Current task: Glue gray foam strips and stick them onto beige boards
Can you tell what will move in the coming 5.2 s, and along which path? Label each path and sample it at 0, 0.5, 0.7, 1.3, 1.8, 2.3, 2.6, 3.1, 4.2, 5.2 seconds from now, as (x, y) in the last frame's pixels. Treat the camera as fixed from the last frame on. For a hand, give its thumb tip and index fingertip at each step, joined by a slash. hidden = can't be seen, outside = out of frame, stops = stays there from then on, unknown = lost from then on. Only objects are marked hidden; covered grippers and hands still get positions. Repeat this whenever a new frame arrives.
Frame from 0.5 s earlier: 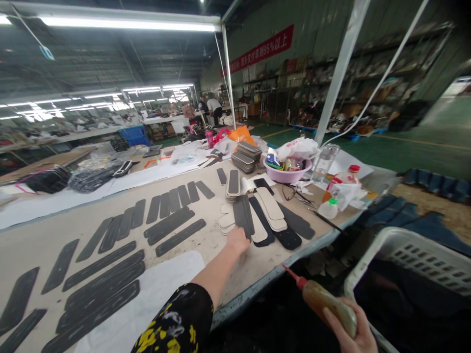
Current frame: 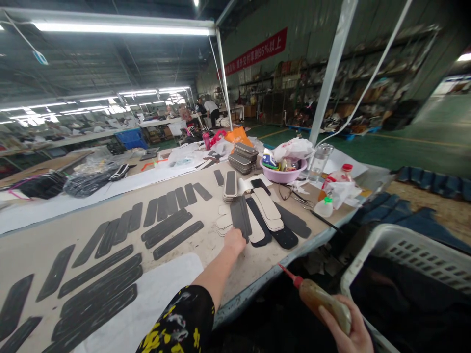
glue bottle with red nozzle: (321, 301) (318, 301) (317, 301) (206, 303) (191, 311) (224, 292) (242, 281) (230, 286) (218, 310) (241, 290)
gray foam strip: (241, 216) (230, 246) (213, 285) (207, 284) (206, 284) (205, 283) (206, 284) (208, 282) stops
left hand: (243, 240)/(241, 238) (206, 266)/(208, 269) (178, 300)/(183, 304) (176, 316)/(182, 309) (170, 320)/(179, 312) (171, 319)/(179, 313) (170, 320)/(178, 314) (170, 320)/(180, 310) (174, 318)/(180, 312) (175, 318)/(181, 310)

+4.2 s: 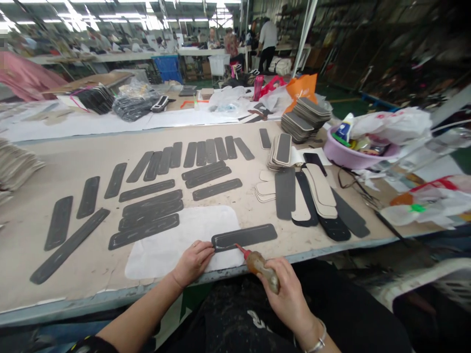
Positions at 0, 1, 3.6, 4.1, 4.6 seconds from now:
glue bottle with red nozzle: (260, 268) (286, 260) hidden hidden (375, 314)
gray foam strip: (244, 236) (243, 237) (222, 209) (218, 202) (221, 199)
left hand: (211, 254)/(216, 251) (211, 254)/(217, 250) (201, 222)/(201, 224) (197, 213)/(195, 214) (196, 209)/(198, 208)
right hand: (265, 274)/(264, 270) (287, 266)/(289, 261) unknown

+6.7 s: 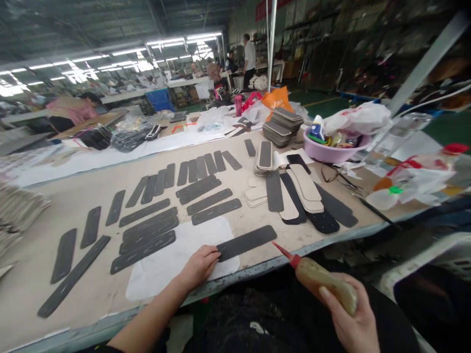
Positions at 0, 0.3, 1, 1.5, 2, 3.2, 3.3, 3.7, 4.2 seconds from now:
glue bottle with red nozzle: (322, 281) (250, 266) (263, 259) (278, 254) (241, 268) (268, 253) (277, 249) (284, 238) (282, 254)
right hand: (324, 291)/(335, 280) (257, 273)/(258, 267) (268, 265)/(267, 262) (281, 261)/(285, 256) (247, 272)/(245, 269) (273, 259)/(271, 254) (279, 255)/(279, 249) (287, 242)/(290, 237) (284, 259)/(287, 255)

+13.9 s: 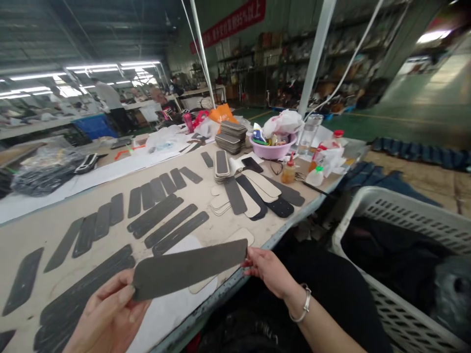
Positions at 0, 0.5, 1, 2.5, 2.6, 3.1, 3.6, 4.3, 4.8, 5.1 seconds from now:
gray foam strip: (191, 269) (215, 284) (214, 259) stops
left hand: (137, 289)/(132, 279) (172, 311)/(174, 319) (183, 286)/(183, 292) (189, 278)/(189, 291) (189, 278)/(189, 292) (190, 277)/(188, 293) (190, 277)/(188, 293) (190, 277)/(187, 293) (190, 277)/(186, 292) (185, 281)/(185, 286)
right hand: (248, 249)/(241, 257) (256, 261)/(257, 271) (248, 238)/(252, 238) (246, 235)/(250, 238) (246, 235)/(250, 238) (247, 235)/(250, 238) (248, 236)/(250, 238) (207, 275)/(208, 249) (236, 252)/(237, 232) (237, 252)/(238, 232)

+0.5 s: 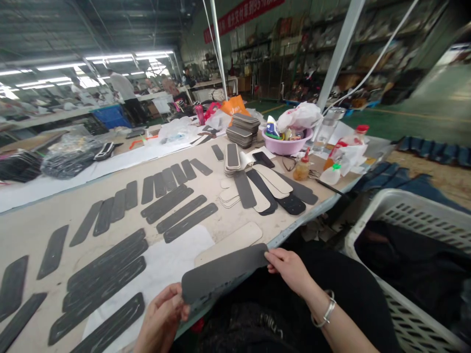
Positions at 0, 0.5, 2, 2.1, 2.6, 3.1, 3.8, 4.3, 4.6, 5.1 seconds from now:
gray foam strip: (225, 272) (224, 249) (225, 246) (225, 246) (226, 246) (226, 246) (226, 247) (224, 249) (226, 249) (232, 243)
left hand: (183, 292)/(184, 300) (193, 271)/(192, 277) (197, 265)/(197, 277) (198, 264)/(197, 277) (198, 263)/(196, 278) (199, 263)/(196, 278) (198, 264)/(195, 278) (198, 264)/(195, 277) (194, 266)/(193, 271) (226, 267)/(218, 242)
right hand: (265, 254)/(265, 264) (257, 231)/(261, 233) (255, 229)/(258, 232) (255, 229)/(258, 232) (256, 230)/(258, 232) (256, 230)/(258, 232) (216, 263)/(217, 238) (244, 245)/(246, 226) stops

